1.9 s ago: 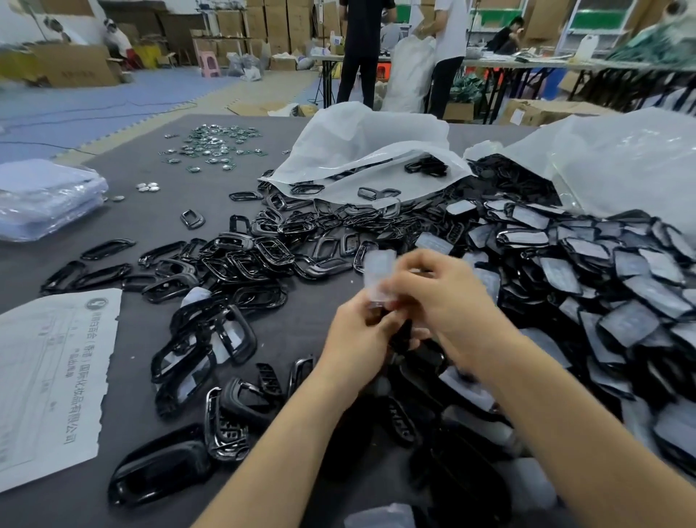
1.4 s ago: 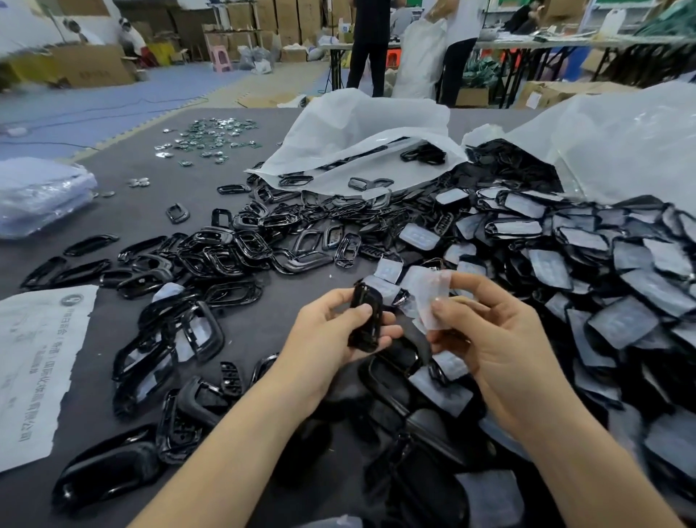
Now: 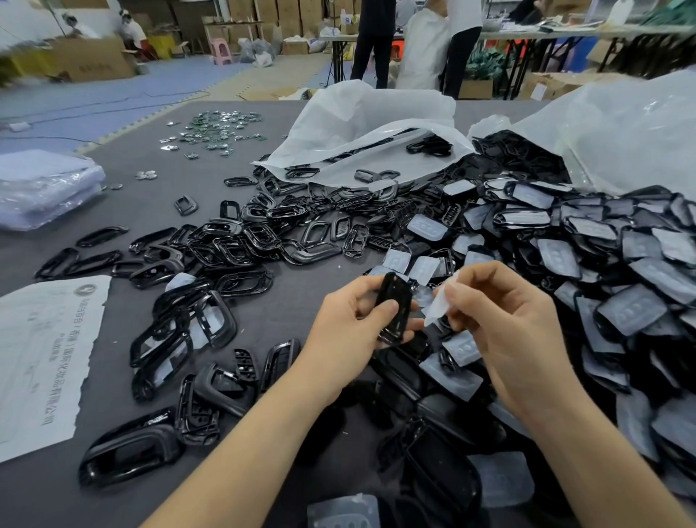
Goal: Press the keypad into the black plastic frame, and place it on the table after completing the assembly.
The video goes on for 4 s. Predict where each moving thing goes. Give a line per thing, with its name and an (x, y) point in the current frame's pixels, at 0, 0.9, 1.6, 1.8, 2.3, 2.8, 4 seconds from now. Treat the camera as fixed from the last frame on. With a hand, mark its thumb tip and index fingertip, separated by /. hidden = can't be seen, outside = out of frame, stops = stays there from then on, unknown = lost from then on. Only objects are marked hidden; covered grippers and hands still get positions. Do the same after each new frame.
black plastic key fob frame: (394, 308) (385, 285) (403, 297) (408, 297) (418, 285) (423, 281) (425, 299)
translucent silicone keypad: (439, 304) (391, 307) (416, 309) (413, 309) (416, 305) (416, 299) (423, 305)
left hand: (394, 303)/(408, 286) (388, 299)/(373, 280) (422, 302)/(414, 289) (414, 303)/(433, 288) (420, 293)/(434, 272) (416, 291)/(428, 264) (406, 295)/(430, 287)
right hand: (446, 288)/(449, 296) (404, 311)/(414, 309) (420, 301)/(431, 306) (426, 303)/(436, 304) (434, 296)/(438, 294) (437, 293)/(444, 296) (437, 291)/(437, 280)

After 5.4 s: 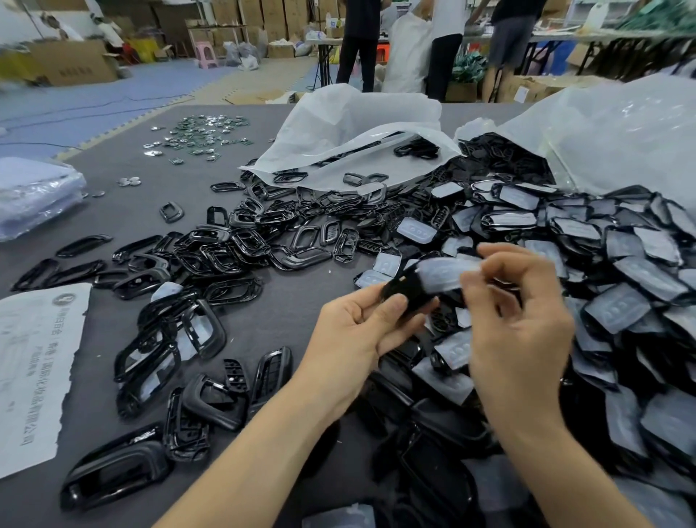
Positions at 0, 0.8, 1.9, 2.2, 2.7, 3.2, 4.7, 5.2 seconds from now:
black plastic key fob frame: (419, 285) (445, 299) (408, 280) (403, 275) (399, 298) (403, 283) (428, 314) (410, 282)
translucent silicone keypad: (447, 273) (459, 268) (402, 311) (398, 309) (423, 310) (411, 311) (430, 313) (431, 290)
left hand: (405, 298)/(420, 280) (423, 302)/(448, 296) (411, 297)/(402, 280) (395, 290)/(379, 267) (392, 287)/(382, 263) (407, 294)/(394, 277) (423, 311)/(428, 296) (404, 305)/(409, 278)
right hand: (463, 268)/(473, 265) (460, 277)/(465, 271) (415, 296)/(420, 294) (424, 298)/(425, 300) (427, 304)/(437, 308) (414, 292)/(423, 288) (437, 295)/(433, 285) (447, 278)/(457, 268)

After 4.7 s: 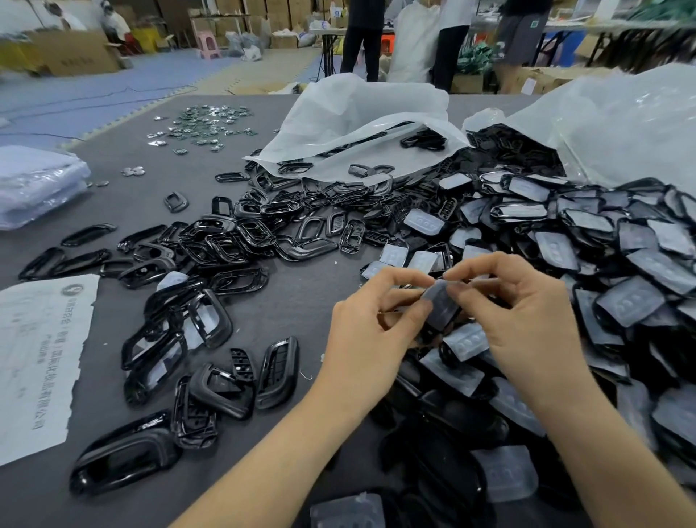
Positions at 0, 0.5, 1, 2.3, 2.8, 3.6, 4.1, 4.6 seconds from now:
black plastic key fob frame: (437, 305) (419, 273) (431, 280) (447, 311) (441, 314) (431, 324) (448, 324) hidden
translucent silicone keypad: (439, 304) (441, 280) (431, 293) (448, 310) (443, 314) (432, 327) hidden hidden
left hand: (432, 302)/(439, 287) (413, 296)/(418, 268) (437, 289)/(431, 268) (439, 301)/(441, 288) (428, 308)/(438, 292) (424, 308)/(440, 283) (468, 339)/(475, 303) (476, 369)/(501, 336)
right hand: (446, 286)/(443, 275) (458, 268)/(469, 258) (445, 279)/(467, 272) (457, 296)/(451, 288) (449, 293)/(441, 292) (433, 297)/(435, 315) (459, 290)/(454, 295) (470, 304)/(478, 312)

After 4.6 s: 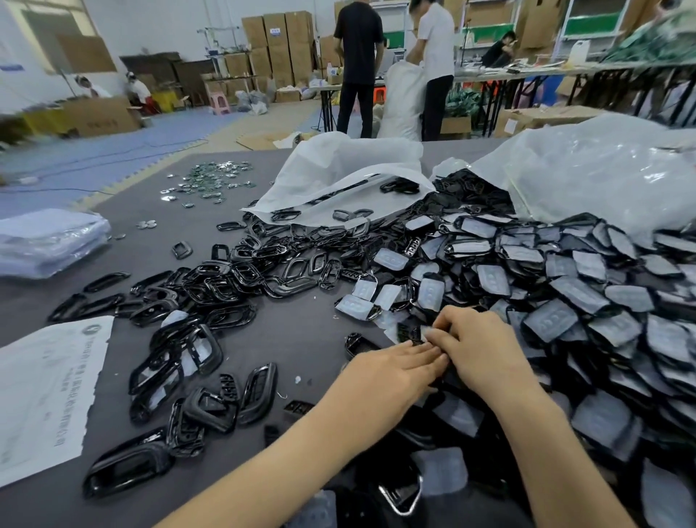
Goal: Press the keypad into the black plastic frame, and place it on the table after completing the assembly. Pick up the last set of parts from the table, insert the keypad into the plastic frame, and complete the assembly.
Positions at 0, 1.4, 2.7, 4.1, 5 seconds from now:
black plastic key fob frame: hidden hidden (378, 296) (372, 305) (360, 298)
black plastic button insert: hidden hidden (406, 294) (427, 301) (412, 304)
left hand: (425, 384)/(445, 355) (332, 264)/(352, 253) (370, 308)/(378, 296) (370, 323)/(376, 294) (358, 309)/(348, 301)
right hand: (423, 328)/(430, 336) (421, 299)/(430, 315) (414, 292)/(406, 295) (427, 309)/(421, 302) (398, 311)/(403, 311)

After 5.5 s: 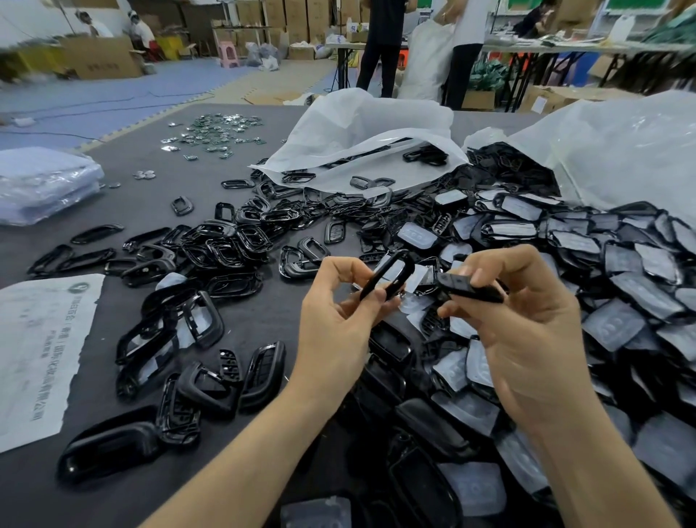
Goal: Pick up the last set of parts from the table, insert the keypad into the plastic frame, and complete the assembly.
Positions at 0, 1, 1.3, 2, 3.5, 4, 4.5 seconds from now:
black plastic key fob frame: (387, 277) (417, 296) (411, 302) (426, 313) hidden hidden (350, 295)
black plastic button insert: (469, 287) (424, 297) (414, 303) (426, 313) hidden hidden (350, 295)
translucent silicone keypad: (171, 281) (171, 281) (171, 281) (171, 281) (171, 281) (157, 275) (348, 258)
left hand: (385, 289)/(376, 282) (412, 317)/(435, 280) (410, 306)/(429, 298) (421, 321)/(420, 323) unknown
right hand: (438, 302)/(476, 290) (422, 308)/(430, 301) (410, 313)/(426, 304) (430, 293)/(429, 303) (215, 270)/(189, 267) (176, 263)/(177, 265) (361, 255)/(359, 249)

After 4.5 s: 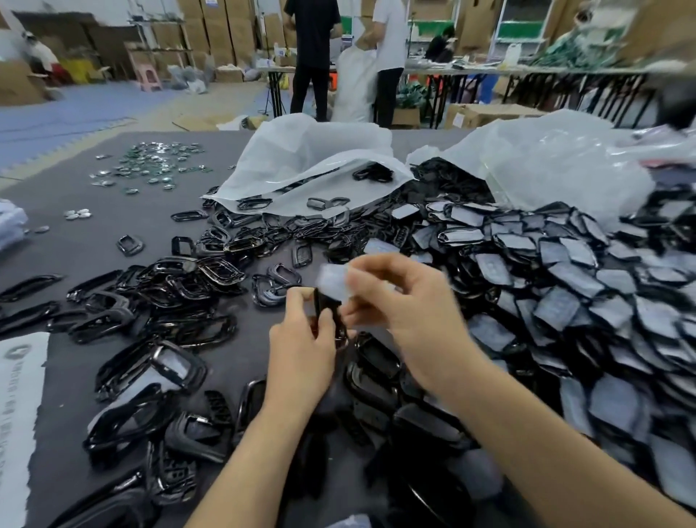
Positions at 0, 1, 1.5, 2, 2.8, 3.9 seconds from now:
black plastic key fob frame: (331, 316) (379, 315) (380, 308) (392, 309) (403, 351) (397, 344)
black plastic button insert: (331, 316) (379, 315) hidden hidden hidden hidden
translucent silicone keypad: (335, 282) (422, 303) (393, 327) (397, 336) (415, 338) (394, 338)
left hand: (327, 307)/(323, 298) (379, 309)/(379, 302) (382, 318)/(382, 308) (392, 323)/(392, 301) (404, 330)/(407, 309) (409, 333)/(408, 276)
right hand: (345, 277)/(344, 271) (416, 298)/(415, 292) (395, 326)/(384, 322) (406, 318)/(401, 312) (407, 323)/(405, 312) (400, 306)/(401, 317)

